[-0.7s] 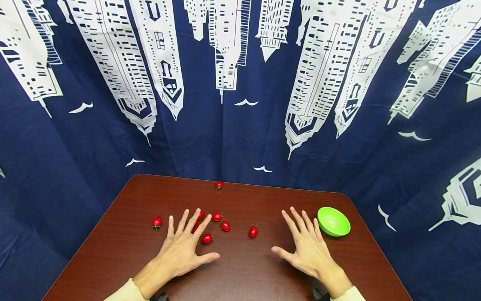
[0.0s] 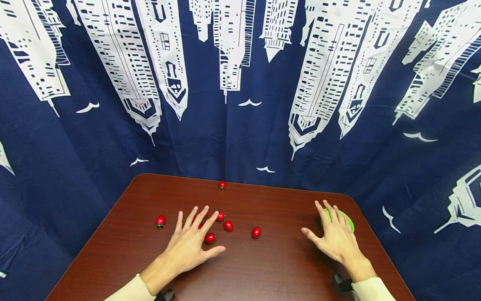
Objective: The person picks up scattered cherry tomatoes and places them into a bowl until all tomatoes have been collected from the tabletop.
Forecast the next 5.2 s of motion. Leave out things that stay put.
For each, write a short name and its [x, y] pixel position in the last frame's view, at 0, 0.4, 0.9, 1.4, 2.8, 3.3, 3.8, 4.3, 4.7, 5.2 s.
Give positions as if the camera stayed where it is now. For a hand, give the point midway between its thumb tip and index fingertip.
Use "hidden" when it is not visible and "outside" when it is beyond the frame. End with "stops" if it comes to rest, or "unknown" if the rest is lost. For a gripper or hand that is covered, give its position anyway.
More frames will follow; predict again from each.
green plastic bowl: [337, 221] [337, 221] [335, 221] [332, 222] [305, 230] [294, 233] [285, 237] [278, 239] stops
left hand: [227, 230] [230, 229] [236, 228] [247, 225] [280, 231] [285, 235] [275, 241] [268, 246] [266, 240] [263, 231]
right hand: [314, 215] [329, 213] [342, 218] [339, 221] [308, 230] [298, 233] [288, 236] [281, 240] stops

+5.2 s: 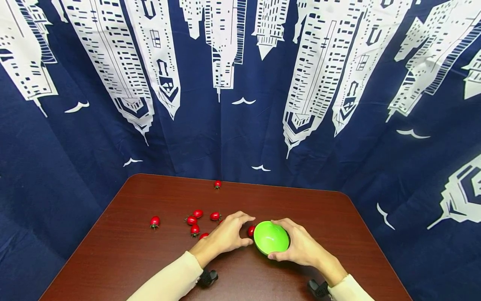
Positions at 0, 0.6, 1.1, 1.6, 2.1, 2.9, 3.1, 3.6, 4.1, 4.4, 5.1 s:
red cherry tomato: [251, 232] [251, 232] [251, 232] [251, 230] [251, 229] [247, 226] [247, 223] [256, 222] [266, 223] [269, 224] [274, 242]
left hand: [258, 230] [258, 231] [258, 231] [258, 231] [258, 230] [254, 228] [254, 225] [263, 224] [273, 224] [275, 225] [281, 224]

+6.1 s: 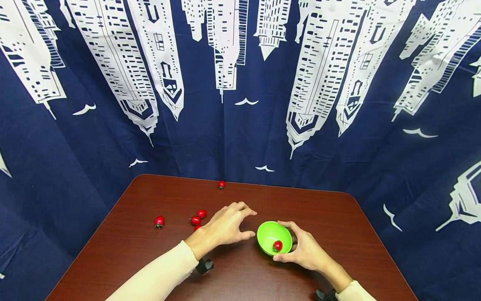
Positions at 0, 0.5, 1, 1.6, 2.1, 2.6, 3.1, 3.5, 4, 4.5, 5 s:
red cherry tomato: [218, 216] [218, 216] [218, 216] [220, 217] [220, 216] [221, 212] [231, 210] [242, 212] [257, 213] [267, 220] [272, 222]
left hand: [260, 224] [242, 221] [230, 220] [227, 221] [226, 219] [228, 214] [239, 212] [250, 214] [265, 216] [276, 222] [280, 224]

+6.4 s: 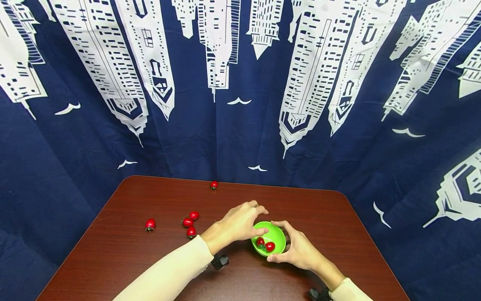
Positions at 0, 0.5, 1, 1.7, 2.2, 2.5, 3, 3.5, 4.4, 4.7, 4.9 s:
left hand: [272, 223] [265, 221] [249, 220] [220, 218] [197, 213] [182, 213] [167, 221] [163, 223] [163, 227] stops

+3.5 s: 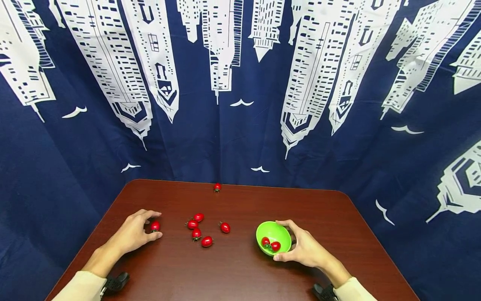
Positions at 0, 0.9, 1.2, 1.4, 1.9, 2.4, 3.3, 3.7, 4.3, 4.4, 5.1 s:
red cherry tomato: [156, 226] [156, 227] [158, 227] [157, 227] [160, 223] [169, 220] [194, 215] [209, 212] [232, 212] [236, 212] [258, 216]
left hand: [167, 225] [168, 228] [168, 229] [168, 229] [171, 225] [180, 222] [203, 217] [218, 216] [242, 215] [245, 214] [267, 220]

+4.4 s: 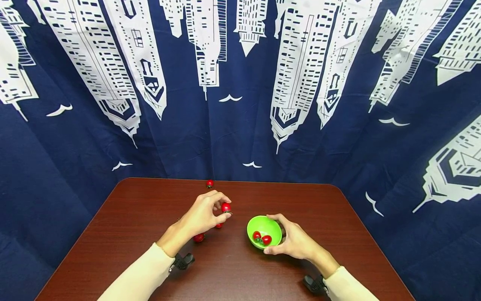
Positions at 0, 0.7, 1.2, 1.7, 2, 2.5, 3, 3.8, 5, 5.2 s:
red cherry tomato: [226, 207] [248, 212] [258, 216] [261, 218] [262, 231] stops
left hand: [235, 210] [257, 214] [267, 219] [271, 220] [272, 219] [270, 219] [260, 217] [231, 220] [205, 235] [206, 236]

